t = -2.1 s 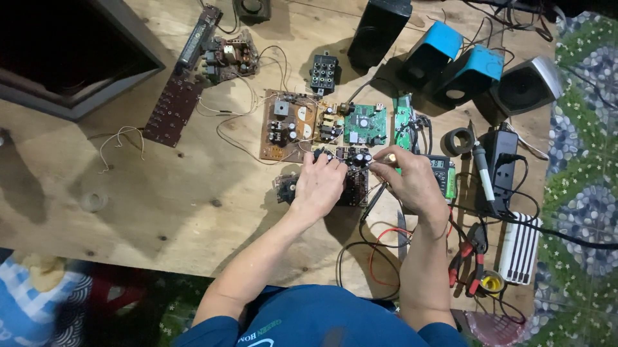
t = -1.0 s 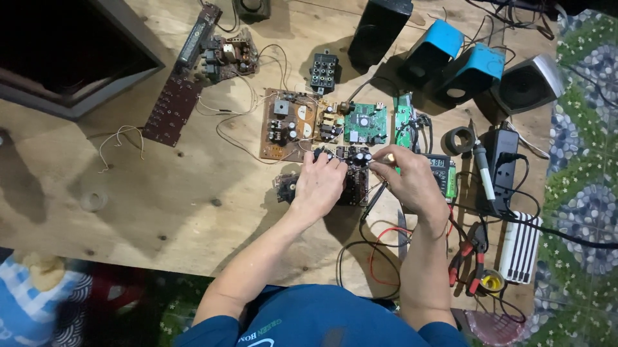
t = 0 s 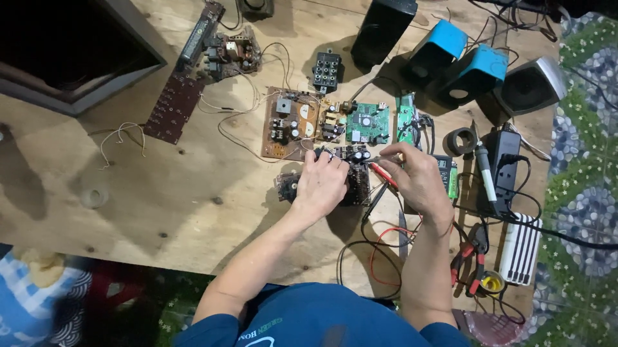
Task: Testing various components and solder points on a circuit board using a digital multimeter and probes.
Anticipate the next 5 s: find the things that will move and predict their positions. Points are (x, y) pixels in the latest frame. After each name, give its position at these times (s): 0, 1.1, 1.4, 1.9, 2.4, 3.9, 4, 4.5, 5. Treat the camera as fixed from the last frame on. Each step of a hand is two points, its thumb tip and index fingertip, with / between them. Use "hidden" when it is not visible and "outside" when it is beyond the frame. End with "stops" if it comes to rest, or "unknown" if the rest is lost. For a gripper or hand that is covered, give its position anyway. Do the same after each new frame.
small green and yellow screwdriver: (390, 158) (387, 166) (386, 167) (386, 164) (387, 167) (387, 167) (388, 166) (387, 169) (386, 171)
right hand: (379, 162)/(379, 153) (376, 172)/(373, 162) (376, 175)/(373, 164) (378, 171)/(377, 160) (375, 173)/(372, 161) (378, 170)/(380, 163) (379, 172)/(379, 164) (375, 175)/(373, 165) (374, 176)/(370, 166)

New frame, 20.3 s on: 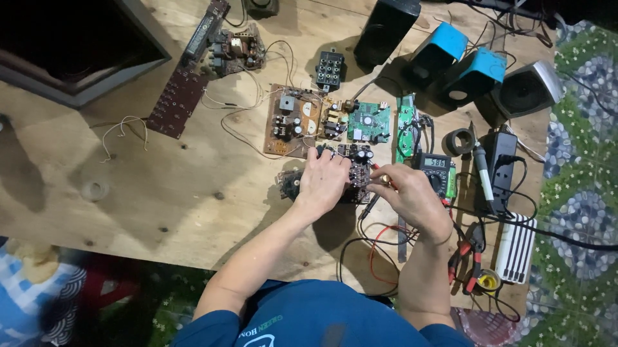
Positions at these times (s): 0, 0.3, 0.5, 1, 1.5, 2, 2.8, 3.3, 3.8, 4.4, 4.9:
small green and yellow screwdriver: (381, 179) (385, 182) (384, 182) (384, 177) (384, 172) (385, 176) (387, 174) (387, 175) (388, 172) (386, 170) (388, 166)
right hand: (370, 188)/(368, 178) (374, 191)/(371, 180) (374, 191)/(370, 180) (374, 185)/(371, 176) (374, 180)/(371, 169) (375, 184)/(371, 173) (376, 180)/(371, 168) (376, 181)/(372, 169) (379, 179)/(374, 168) (374, 177)/(370, 167) (378, 175)/(377, 164)

